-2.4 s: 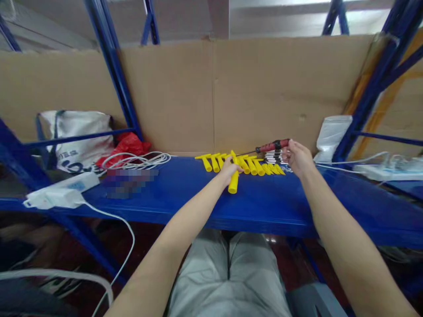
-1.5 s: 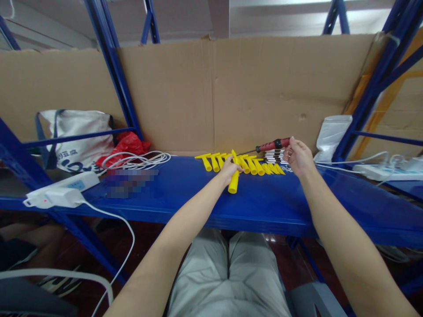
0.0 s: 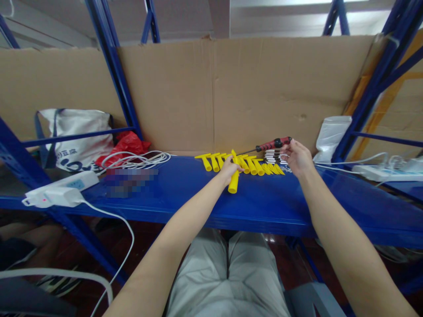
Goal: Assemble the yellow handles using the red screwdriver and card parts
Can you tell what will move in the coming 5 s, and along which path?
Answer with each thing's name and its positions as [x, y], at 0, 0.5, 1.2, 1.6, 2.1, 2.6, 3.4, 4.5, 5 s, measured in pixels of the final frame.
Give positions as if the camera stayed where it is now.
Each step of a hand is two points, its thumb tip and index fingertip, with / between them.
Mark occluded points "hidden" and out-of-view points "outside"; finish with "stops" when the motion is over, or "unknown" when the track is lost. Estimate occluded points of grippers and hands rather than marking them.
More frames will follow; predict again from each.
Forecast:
red and black screwdriver: [268, 146] [269, 149] [268, 148] [269, 149] [269, 150] [268, 148] [270, 149] [267, 161] [261, 169]
right hand: [288, 136]/[287, 143] [289, 136]/[289, 145] [288, 136]/[290, 146] [288, 136]/[289, 145] [289, 135]/[288, 146] [287, 136]/[287, 145] [289, 135]/[293, 147] [282, 145]/[289, 150] [271, 160]/[275, 164]

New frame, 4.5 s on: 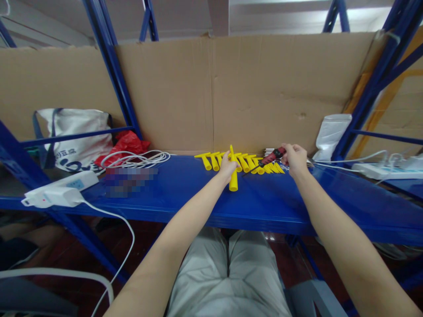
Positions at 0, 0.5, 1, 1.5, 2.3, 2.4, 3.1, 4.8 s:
red and black screwdriver: [267, 159] [261, 168] [256, 175] stops
yellow long-handled scraper: [233, 172] [234, 173] [237, 176] [238, 176] [241, 177] [241, 177] [242, 178] [239, 179]
left hand: [238, 166]/[230, 149] [239, 167]/[238, 151] [242, 172]/[247, 160] [242, 170]/[240, 158] [243, 169]/[242, 160] [242, 167]/[241, 158] [241, 168]/[246, 166] [242, 170]/[241, 171]
right hand: [282, 144]/[289, 149] [272, 159]/[275, 163] [267, 171]/[271, 174] [268, 170]/[271, 179] [268, 171]/[272, 177] [270, 170]/[273, 175] [299, 163]/[306, 160] unknown

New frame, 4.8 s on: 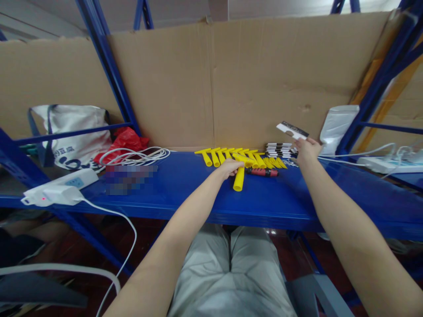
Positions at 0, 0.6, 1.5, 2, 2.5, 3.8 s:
yellow long-handled scraper: [240, 174] [236, 162] [226, 153] [237, 158] [248, 164] [261, 168]
black and white card sleeve: hidden [267, 135] [251, 152] [247, 151] stops
left hand: [243, 166]/[243, 167] [227, 150]/[227, 151] [206, 150]/[207, 148] [218, 150]/[221, 148] [235, 148]/[235, 148] [240, 156]/[238, 149]

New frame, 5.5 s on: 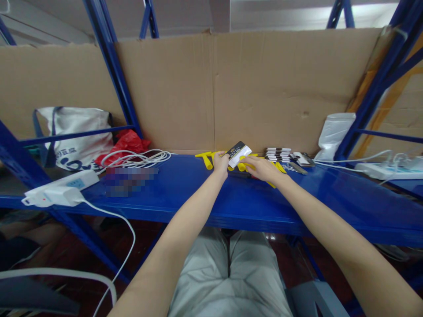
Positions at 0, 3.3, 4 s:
yellow long-handled scraper: [256, 169] hidden [376, 183]
black and white card sleeve: [239, 154] hidden [351, 165]
left hand: [229, 155]/[226, 150] [238, 163]/[237, 157] [228, 166]/[222, 161]

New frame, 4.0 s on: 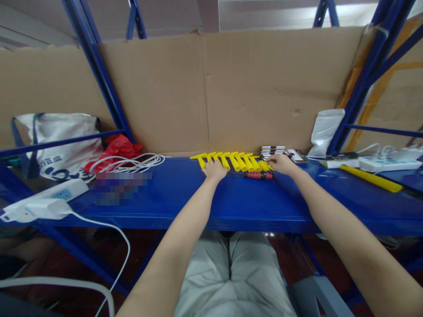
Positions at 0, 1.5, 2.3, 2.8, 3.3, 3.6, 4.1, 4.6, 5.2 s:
yellow T-shaped handle: [224, 161] [234, 148] [256, 156] [253, 159] [238, 165] [230, 170] stops
left hand: [223, 167]/[217, 162] [222, 150]/[226, 145] [241, 153]/[247, 152] [249, 166]/[247, 162] [242, 167]/[241, 162] stops
right hand: [270, 161]/[264, 161] [267, 160]/[262, 155] [276, 157]/[273, 153] [271, 155]/[267, 148] [254, 166]/[246, 159] [251, 170]/[242, 161] [290, 167]/[282, 164] [293, 171]/[285, 166] [287, 162]/[295, 165]

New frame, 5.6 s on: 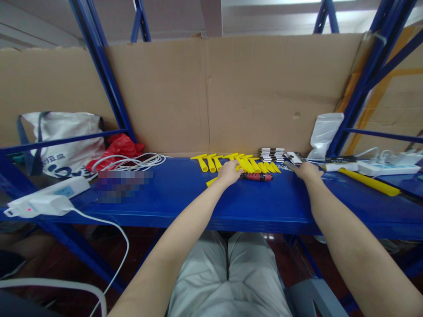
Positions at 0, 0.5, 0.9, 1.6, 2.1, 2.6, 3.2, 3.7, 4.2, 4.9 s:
thin metal blade: [292, 166] [279, 150] [246, 158] [246, 160] [248, 160] [250, 165] [252, 167] stops
left hand: [241, 170]/[240, 166] [242, 170]/[240, 165] [241, 169]/[239, 160] [241, 167]/[246, 161] [241, 167]/[248, 160] [243, 170]/[249, 164] stops
right hand: [292, 167]/[299, 167] [284, 154]/[284, 155] [253, 162]/[257, 163] [250, 166]/[254, 168] [250, 165]/[251, 168] [251, 166]/[251, 170] [276, 169]/[278, 168] [278, 168]/[279, 167] unknown

